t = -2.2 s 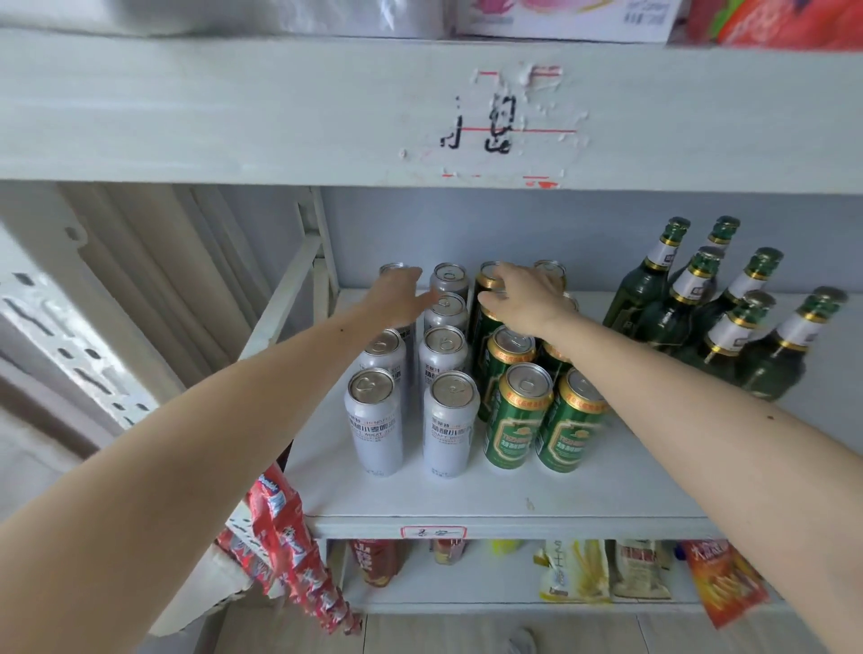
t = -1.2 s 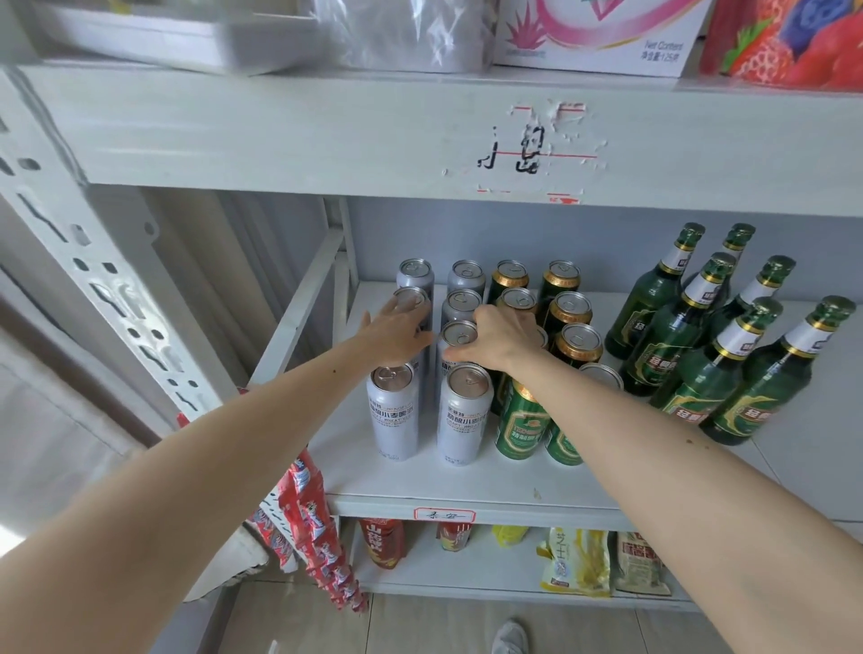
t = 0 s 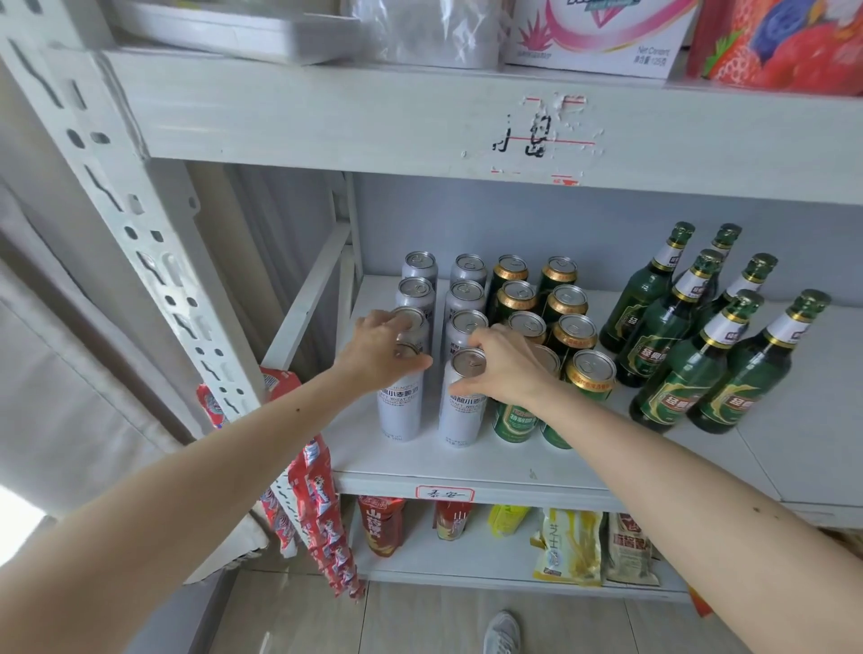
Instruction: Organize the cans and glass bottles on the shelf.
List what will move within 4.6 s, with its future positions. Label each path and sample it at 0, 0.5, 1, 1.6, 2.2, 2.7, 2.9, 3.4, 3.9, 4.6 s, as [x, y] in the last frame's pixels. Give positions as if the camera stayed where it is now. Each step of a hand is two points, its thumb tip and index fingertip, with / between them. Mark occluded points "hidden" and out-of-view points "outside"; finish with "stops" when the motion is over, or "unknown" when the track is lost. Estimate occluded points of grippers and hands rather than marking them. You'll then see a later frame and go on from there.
green glass beer bottle: [685, 373] [685, 373] [685, 373] [685, 373] [685, 373] [670, 363] [662, 361] [662, 363] [662, 382] [690, 389]
green glass beer bottle: [750, 371] [750, 371] [750, 371] [750, 371] [750, 371] [750, 371] [747, 365] [743, 371] [748, 393] [770, 400]
left hand: [426, 358]/[413, 319] [420, 375]/[416, 336] [428, 369]/[419, 334] [558, 351]/[547, 310] [715, 392]/[692, 343] [698, 426]/[652, 382] [690, 426]/[645, 387] [691, 432]/[648, 394] [696, 457]/[653, 416] [734, 449]/[676, 403]
right hand: [450, 390]/[471, 350] [453, 392]/[474, 355] [456, 379]/[474, 343] [602, 380]/[614, 343] [741, 426]/[752, 402] [718, 436]/[747, 400] [707, 428]/[724, 394] [706, 430]/[721, 404] [715, 458]/[723, 425] [746, 447]/[757, 405]

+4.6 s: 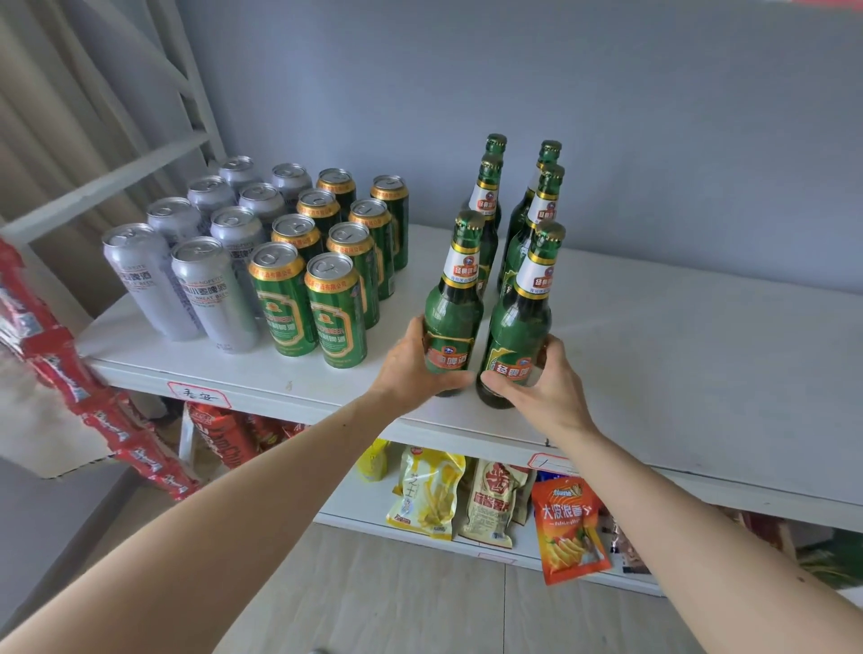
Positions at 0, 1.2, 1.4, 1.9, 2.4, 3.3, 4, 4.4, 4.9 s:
green glass beer bottle: [479, 229] [479, 229] [474, 237] [468, 238] [465, 249] stops
green glass beer bottle: [527, 240] [527, 240] [525, 245] [522, 254] stops
green glass beer bottle: [487, 191] [487, 191] [487, 191] [487, 191] [487, 191] [487, 191] [486, 210] [481, 208] [477, 213]
left hand: [474, 374]/[439, 326] [490, 175]/[482, 153] [491, 173]/[496, 174] [488, 176]/[492, 183] [484, 186]/[490, 187] [465, 105]/[476, 130] [498, 150]/[502, 154] [492, 151]/[499, 152] [489, 155]/[497, 156]
right hand: [485, 373]/[526, 336] [534, 193]/[543, 197] [531, 190]/[534, 197] [533, 197]/[535, 202] [529, 203]/[531, 202] [575, 140]/[575, 152] [538, 152]/[542, 165] [534, 155]/[540, 172] [533, 160]/[539, 176]

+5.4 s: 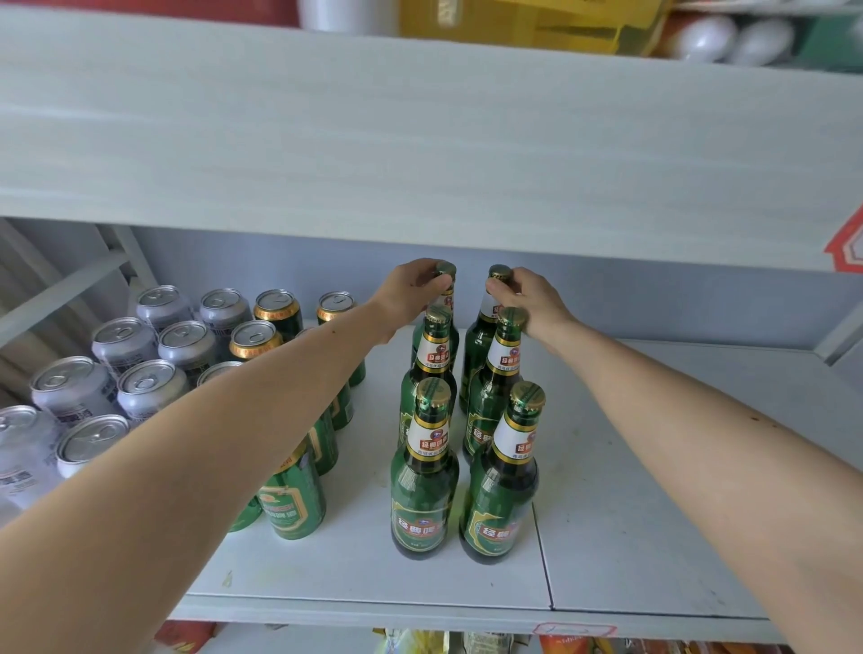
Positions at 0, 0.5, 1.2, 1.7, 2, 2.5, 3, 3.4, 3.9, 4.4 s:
green and gold beer can: [216, 486] [216, 486] [216, 486] [216, 486] [216, 486] [216, 486] [202, 487] [198, 492] [194, 496] [188, 499]
left hand: [445, 279]/[449, 271] [429, 274]/[421, 263] [385, 364]/[384, 353] [351, 487]/[345, 458] [285, 572]/[298, 532] [165, 499]/[163, 425] [210, 470]/[211, 418] [201, 470]/[199, 440] [194, 477]/[202, 433] [195, 479]/[192, 430]
right hand: [487, 280]/[495, 293] [515, 272]/[511, 291] [568, 383]/[555, 403] [576, 495]/[569, 494] [504, 561]/[495, 578] [220, 499]/[304, 438] [231, 470]/[297, 415] [233, 471]/[288, 417] [235, 474]/[281, 420] [237, 472]/[282, 422]

